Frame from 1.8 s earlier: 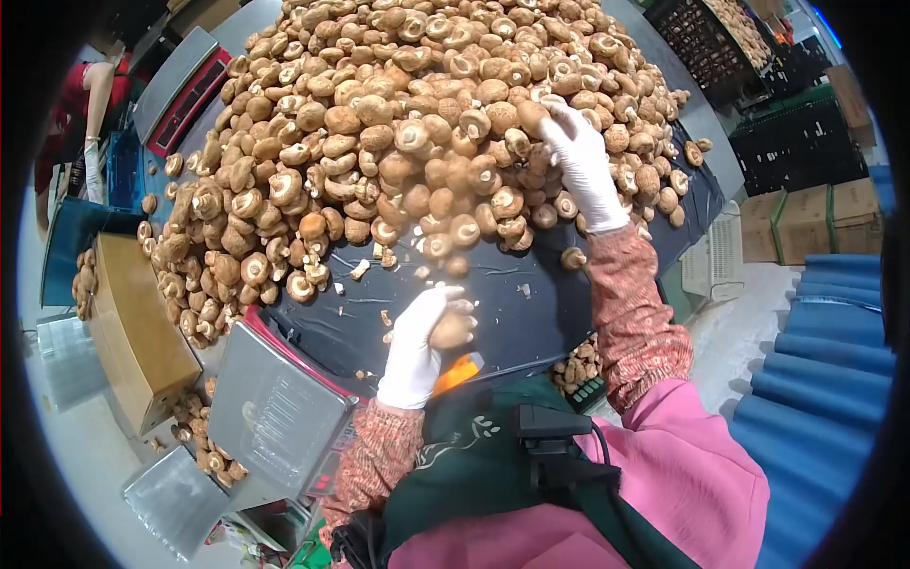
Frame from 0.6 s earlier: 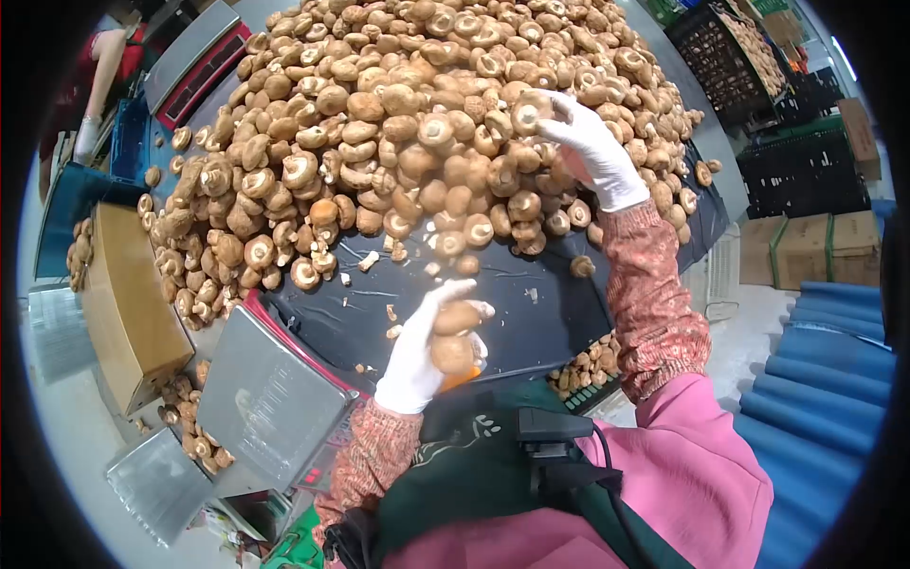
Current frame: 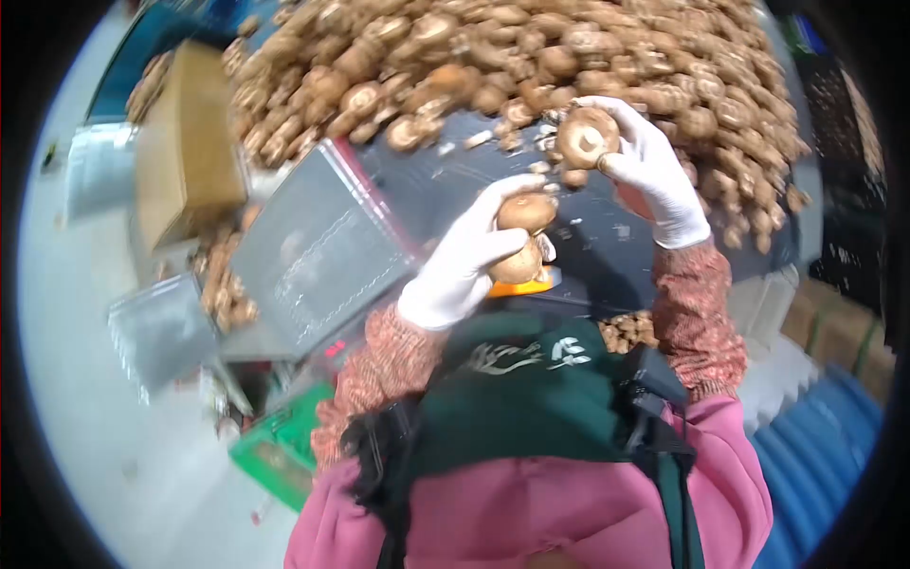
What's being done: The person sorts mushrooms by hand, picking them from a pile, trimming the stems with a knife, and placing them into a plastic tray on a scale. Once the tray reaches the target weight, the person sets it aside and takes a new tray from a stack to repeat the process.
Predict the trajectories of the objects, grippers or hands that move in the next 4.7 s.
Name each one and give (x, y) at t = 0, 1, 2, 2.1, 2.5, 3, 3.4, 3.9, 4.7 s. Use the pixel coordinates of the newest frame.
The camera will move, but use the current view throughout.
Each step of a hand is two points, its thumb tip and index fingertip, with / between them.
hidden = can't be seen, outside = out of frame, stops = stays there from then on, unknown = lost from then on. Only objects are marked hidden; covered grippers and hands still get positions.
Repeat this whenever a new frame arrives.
brown mushroom: (515, 262) (333, 306) (321, 302) (323, 301) (317, 301) (316, 305) stops
brown mushroom: (526, 212) (347, 280) stops
brown mushroom: (586, 137) (369, 250) stops
brown mushroom: hidden (437, 78) (321, 236) (327, 246) (328, 271) stops
brown mushroom: hidden hidden hidden hidden (474, 27) outside (526, 66) (349, 260) (291, 284)
left hand: (525, 233)/(538, 183) (357, 297)/(311, 264) (330, 313)/(304, 295) (330, 312)/(306, 296) (322, 316)/(294, 289) (321, 283)/(286, 247) (367, 280)/(339, 232) (363, 280)/(333, 231) (292, 287)/(276, 277)
right hand: (597, 161)/(576, 102) (435, 70)/(432, 47) (316, 240)/(308, 225) (325, 248)/(320, 232) (463, 39)/(473, 10) outside (575, 41)/(502, 38) (371, 285)/(317, 215) (456, 202)/(452, 172)

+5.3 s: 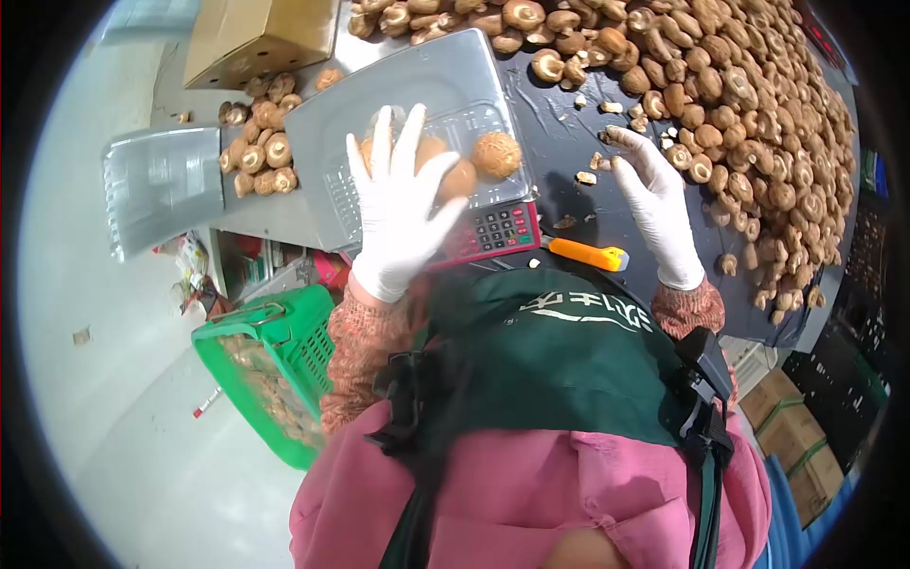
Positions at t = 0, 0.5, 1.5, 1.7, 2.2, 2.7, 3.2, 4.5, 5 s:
brown mushroom: hidden hidden (751, 193) (753, 208) (726, 216) (683, 217) (670, 218) (362, 212) (364, 216)
brown mushroom: hidden hidden hidden hidden hidden (722, 180) (761, 188) (689, 321) hidden
left hand: (459, 196)/(458, 153) (491, 206)/(471, 146) (633, 238)/(666, 198) (656, 237)/(682, 202) (719, 243)/(714, 189) (675, 240)/(677, 191) (662, 247)/(667, 188) (371, 224)/(338, 187) (577, 195)/(597, 131)
right hand: (614, 162)/(607, 132) (624, 200)/(609, 165) (751, 205)/(754, 200) (769, 227)/(759, 211) (716, 243)/(720, 222) (715, 188)/(728, 172) (775, 220)/(753, 184) (686, 334)/(700, 312) (699, 168)/(712, 178)

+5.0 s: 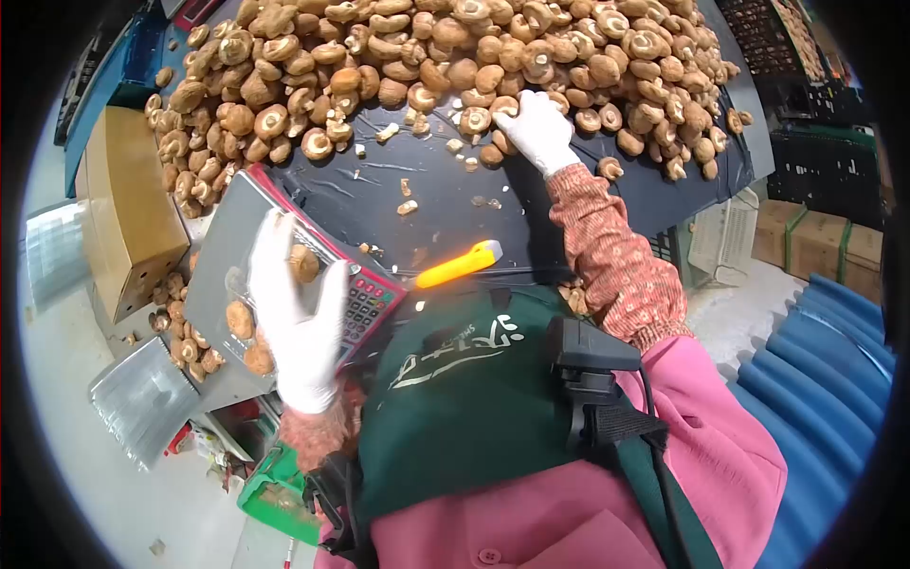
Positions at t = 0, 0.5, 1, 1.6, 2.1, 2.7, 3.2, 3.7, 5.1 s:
brown mushroom: (505, 110) (477, 158) (277, 252) (269, 258) stops
brown mushroom: hidden hidden hidden (511, 130) (405, 221) (606, 253) hidden hidden hidden
mushroom stem scraps: hidden hidden hidden (458, 147) (458, 147) (458, 147) (458, 147) (458, 147) (520, 209)
left hand: (327, 266)/(290, 217) (459, 227)/(404, 165) (288, 265)/(249, 256) (268, 275)/(238, 254) (425, 251)/(384, 202) (413, 251)/(396, 211) (417, 258)/(415, 227) (446, 249)/(443, 217) (423, 258)/(421, 231)
right hand: (500, 112)/(524, 108) (486, 154)/(453, 156) (465, 180)/(452, 172) (519, 131)/(509, 121) (433, 206)/(400, 205) (597, 247)/(597, 233) (496, 130)/(498, 125) (532, 176)/(537, 157) (531, 212)/(533, 203)

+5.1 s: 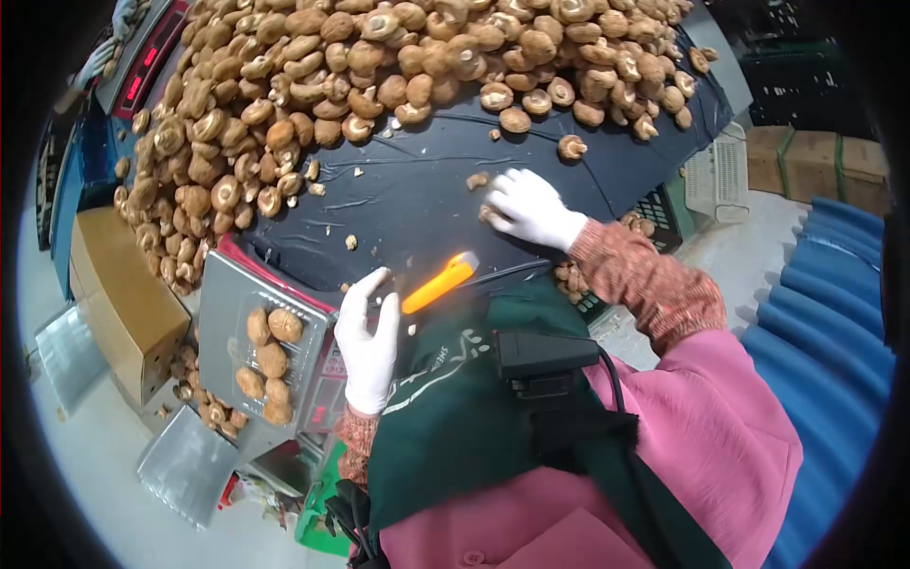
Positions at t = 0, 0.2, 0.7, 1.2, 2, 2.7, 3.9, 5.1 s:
brown mushroom: (572, 147) (572, 147) (569, 147) (567, 148) (667, 127) hidden hidden hidden
brown mushroom: hidden hidden hidden hidden hidden (587, 99) (421, 200) (421, 200)
mushroom stem scraps: (488, 212) (589, 245) hidden hidden hidden hidden hidden hidden
left hand: (390, 298)/(382, 272) (400, 295)/(393, 267) (418, 300)/(414, 272) (456, 269)/(454, 242) (538, 226)/(539, 205) (530, 207)/(518, 187) (486, 217)/(476, 198) (468, 256)/(456, 232)
right hand: (496, 214)/(496, 205) (592, 246)/(594, 234) (522, 138)/(513, 115) (577, 164)/(573, 137) (673, 142)/(677, 114) (587, 104)/(615, 70) (633, 163)/(651, 146) (615, 170)/(625, 155)

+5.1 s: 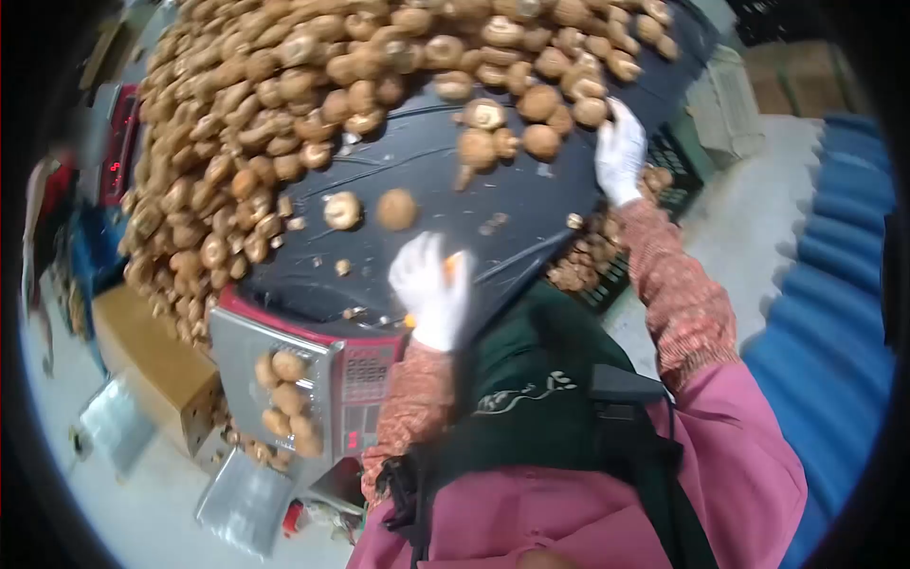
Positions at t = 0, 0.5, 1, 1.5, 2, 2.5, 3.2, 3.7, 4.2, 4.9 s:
orange utility knife: (449, 267) (449, 267) (449, 267) (449, 267) (449, 267) (449, 267) (458, 263) (493, 193) stops
red digital scale: (306, 384) (306, 384) (306, 384) (306, 384) (306, 384) (306, 384) (300, 372) (299, 372) (326, 361) (326, 323)
clear plastic tray: (289, 400) (289, 400) (289, 400) (289, 400) (289, 400) (289, 400) (289, 400) (292, 398) (320, 394) (319, 344)
left hand: (458, 257)/(437, 234) (456, 258)/(437, 236) (452, 256)/(439, 237) (459, 259)/(441, 237) (467, 275)/(430, 249) (296, 478)/(285, 488) (292, 460)/(293, 446) (273, 450)/(278, 423) (281, 445)/(291, 420) (267, 403)/(282, 374)
right hand: (604, 123)/(611, 103) (599, 125)/(611, 101) (600, 124)/(614, 100) (601, 123)/(612, 98) (602, 173)/(609, 130) (416, 274)/(386, 278) (458, 266)/(448, 260) (290, 300)/(292, 294) (326, 324)/(318, 303) (346, 255)/(339, 250)

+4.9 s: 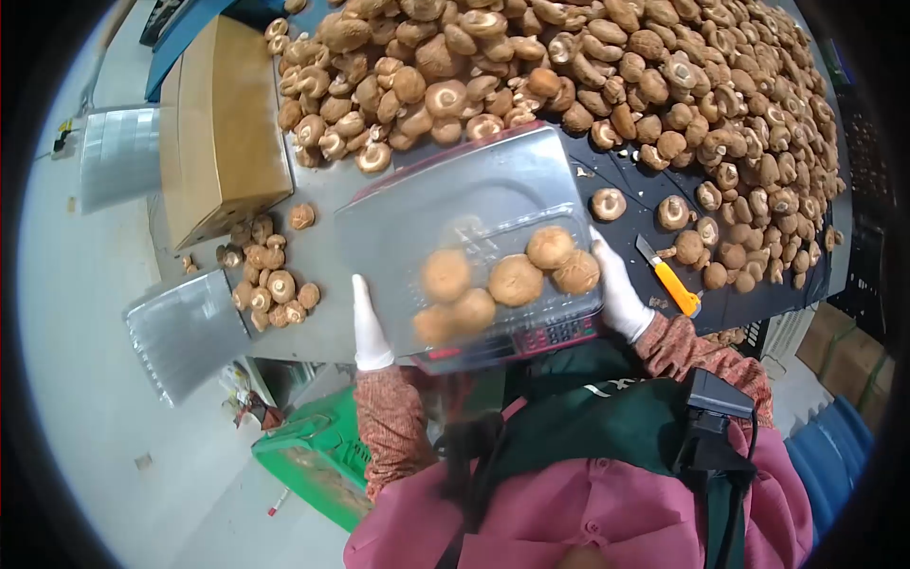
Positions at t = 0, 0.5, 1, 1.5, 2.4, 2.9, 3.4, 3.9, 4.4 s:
red digital scale: (472, 253) (489, 254) stops
left hand: (354, 277)/(387, 260) (356, 285)/(389, 260) (228, 331)/(232, 328) (176, 339)/(153, 362) (161, 343)/(152, 360) (241, 319)/(220, 309) (362, 287)/(350, 260) (334, 330)/(325, 320) (721, 380)/(728, 357)
right hand: (593, 240)/(569, 223) (613, 230)/(586, 223) (629, 248)/(612, 228) (623, 248)/(617, 225) (650, 239)/(641, 219) (638, 250)/(627, 230) (672, 271)/(663, 253) (722, 318)/(718, 300) (770, 311)/(766, 299)

